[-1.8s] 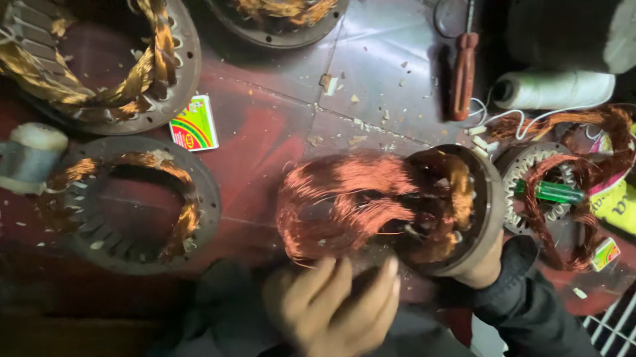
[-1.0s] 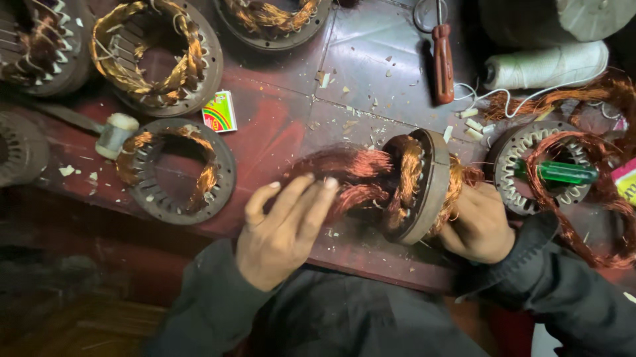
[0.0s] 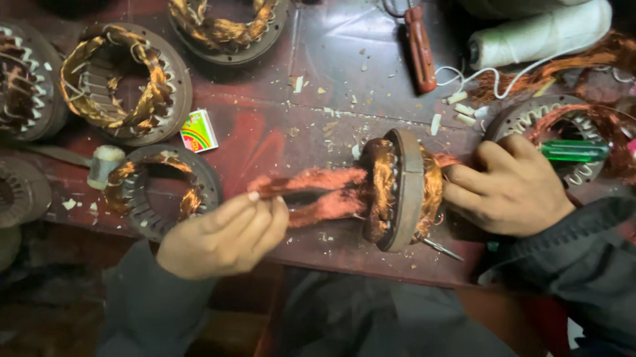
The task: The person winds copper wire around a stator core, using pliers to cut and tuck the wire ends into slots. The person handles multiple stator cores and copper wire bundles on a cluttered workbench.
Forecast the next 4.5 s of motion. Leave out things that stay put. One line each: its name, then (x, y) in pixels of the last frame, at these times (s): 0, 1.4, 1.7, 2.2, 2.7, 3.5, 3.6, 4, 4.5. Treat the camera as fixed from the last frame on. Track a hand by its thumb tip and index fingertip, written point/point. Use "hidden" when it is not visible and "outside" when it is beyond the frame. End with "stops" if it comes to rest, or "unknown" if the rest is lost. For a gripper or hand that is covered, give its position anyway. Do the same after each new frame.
stator core with copper windings: (399, 190) (359, 175) (357, 179) (375, 204) (410, 218) (357, 200) (358, 201) (354, 210) (344, 206)
long loop of copper wire: (323, 195) (401, 177) (410, 178) (436, 205) (450, 202) (448, 198) (456, 197) (473, 188) (490, 176)
left hand: (266, 218)/(276, 199) (338, 192)/(344, 164) (340, 198)/(347, 170) (349, 213)/(364, 181) (378, 223)/(379, 177) (365, 219)/(372, 191) (368, 222)/(373, 195) (368, 225)/(378, 197) (350, 215)/(360, 187)
right hand: (458, 196)/(453, 186) (432, 209)/(423, 184) (443, 217)/(431, 188) (494, 258)/(473, 212) (479, 259)/(448, 209) (442, 248)/(427, 211) (436, 244)/(419, 207) (445, 216)/(430, 190) (470, 215)/(464, 189)

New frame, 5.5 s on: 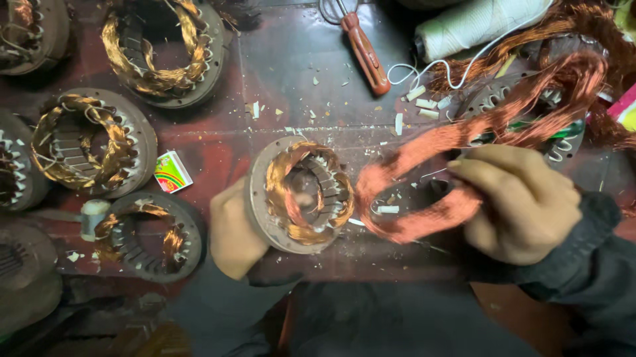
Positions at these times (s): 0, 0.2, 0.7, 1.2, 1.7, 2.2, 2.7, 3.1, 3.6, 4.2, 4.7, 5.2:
stator core with copper windings: (300, 195) (291, 193) (284, 188) (310, 170) (293, 157) stops
long loop of copper wire: (477, 149) (486, 179) (557, 188) (602, 191) (474, 219) (483, 218) (449, 204) (468, 216) (359, 239) (356, 272) (343, 268) (370, 265)
left hand: (292, 209)/(289, 184) (254, 188)/(247, 163) (219, 174)/(241, 145) (260, 111)/(269, 92) (217, 196)/(210, 151) (338, 319)/(356, 271) (287, 304)/(319, 300) (298, 290)/(329, 290) (248, 319)/(272, 299) (235, 322)/(253, 318) (233, 325)/(260, 318) (261, 344)/(291, 328)
right hand: (468, 183)/(457, 161) (488, 189)/(497, 176) (549, 226)/(564, 209) (613, 208)/(608, 194) (461, 256)/(442, 262) (448, 247)/(424, 244) (391, 310)/(369, 318) (368, 281)/(358, 258) (407, 230)/(401, 217) (407, 252)/(397, 243) (411, 253)/(401, 249) (443, 298)/(427, 313)

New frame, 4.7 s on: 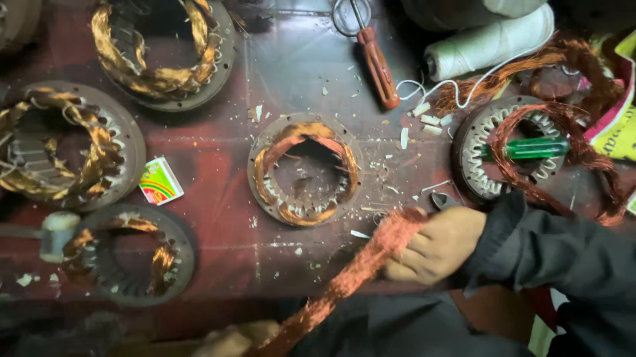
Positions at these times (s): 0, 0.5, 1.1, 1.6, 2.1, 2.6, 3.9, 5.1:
long loop of copper wire: (343, 283) (367, 278) (352, 259) (371, 274) (439, 267) (389, 270) (390, 219) (448, 216)
left hand: (231, 351)/(257, 341) outside/(288, 349) (229, 321)/(260, 327) (267, 355)/(295, 332) outside/(359, 351) (293, 321)/(320, 314) (322, 305)/(339, 266) (347, 313)/(349, 301)
right hand: (406, 264)/(397, 260) (448, 306)/(438, 322) (494, 135)/(478, 129) (488, 318)/(447, 299) (380, 326)/(402, 298) (399, 252)/(423, 225) (451, 132)/(449, 109) (413, 230)/(381, 233)

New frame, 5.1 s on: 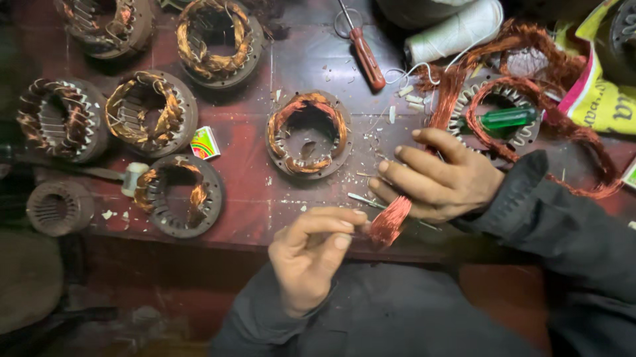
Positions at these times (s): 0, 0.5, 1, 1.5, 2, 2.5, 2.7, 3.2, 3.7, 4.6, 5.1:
stator core with copper windings: (309, 134) (309, 134) (309, 134) (309, 134) (309, 134) (309, 134) (309, 134) (309, 134) (309, 134) (313, 142) (345, 153)
long loop of copper wire: (425, 159) (425, 162) (443, 155) (409, 140) (434, 154) (501, 171) (575, 161) (630, 176) (613, 86) (515, 126) (515, 126)
left hand: (343, 234)/(345, 226) (275, 241)/(283, 231) (412, 258)/(412, 226) (423, 221)/(424, 207) (451, 255)/(447, 233) (443, 290)/(448, 276) (426, 246)/(429, 226) (429, 201)/(428, 178) (402, 190)/(393, 170) (300, 128)/(283, 107) (344, 165)/(325, 133)
right hand: (403, 181)/(375, 178) (409, 187)/(383, 184) (402, 168)/(418, 161) (420, 173)/(422, 159) (448, 171)/(425, 184) (480, 243)/(441, 233) (518, 247)/(479, 238) (545, 195)/(528, 194) (534, 138)/(540, 140) (425, 208)/(405, 207) (411, 212)/(384, 200)

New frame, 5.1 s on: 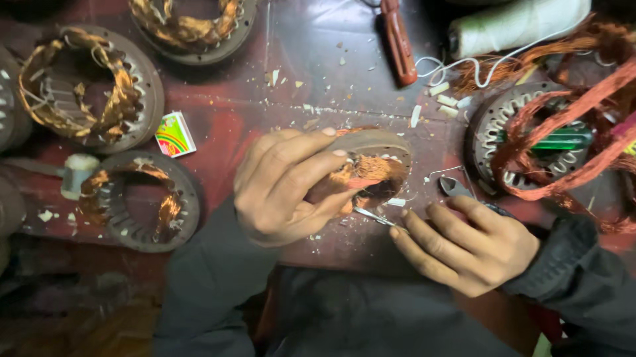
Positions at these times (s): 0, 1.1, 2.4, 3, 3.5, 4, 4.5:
stator core with copper windings: (358, 169) (391, 212) (349, 200) (345, 190) (331, 181) (333, 187) (336, 183)
thin flat screwdriver with dark handle: (383, 220) hidden (386, 226) (371, 188) (429, 244) stops
left hand: (355, 181)/(336, 150) (373, 237)/(361, 219) (339, 224)/(297, 101) (333, 202)/(290, 110) (300, 180)/(285, 120) (291, 176)/(294, 117) (291, 178)/(294, 114)
right hand: (430, 239)/(399, 223) (377, 259)/(375, 248) (387, 244)/(394, 232) (391, 221)/(373, 194) (396, 203)/(383, 164) (435, 179)/(449, 176) (575, 125)/(568, 111)

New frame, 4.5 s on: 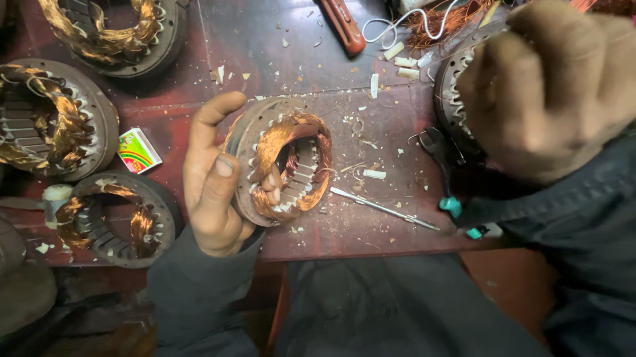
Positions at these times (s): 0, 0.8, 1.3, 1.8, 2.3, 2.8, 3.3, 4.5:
stator core with copper windings: (279, 162) (275, 159) (276, 156) (279, 157) (285, 156) (282, 159) (288, 155) (312, 169)
left hand: (227, 162)/(238, 101) (223, 153)/(232, 97) (229, 154)/(229, 101) (252, 174)/(239, 100) (272, 185)/(244, 96) (263, 181)/(246, 107) (270, 189)/(230, 91) (322, 256)/(258, 127)
right hand: (523, 59)/(508, 44) (369, 218)/(350, 190) (447, 228)/(437, 209) (400, 171)/(428, 161) (358, 152)/(365, 143) (392, 131)/(407, 126) (393, 153)/(395, 142) (375, 253)/(386, 234)

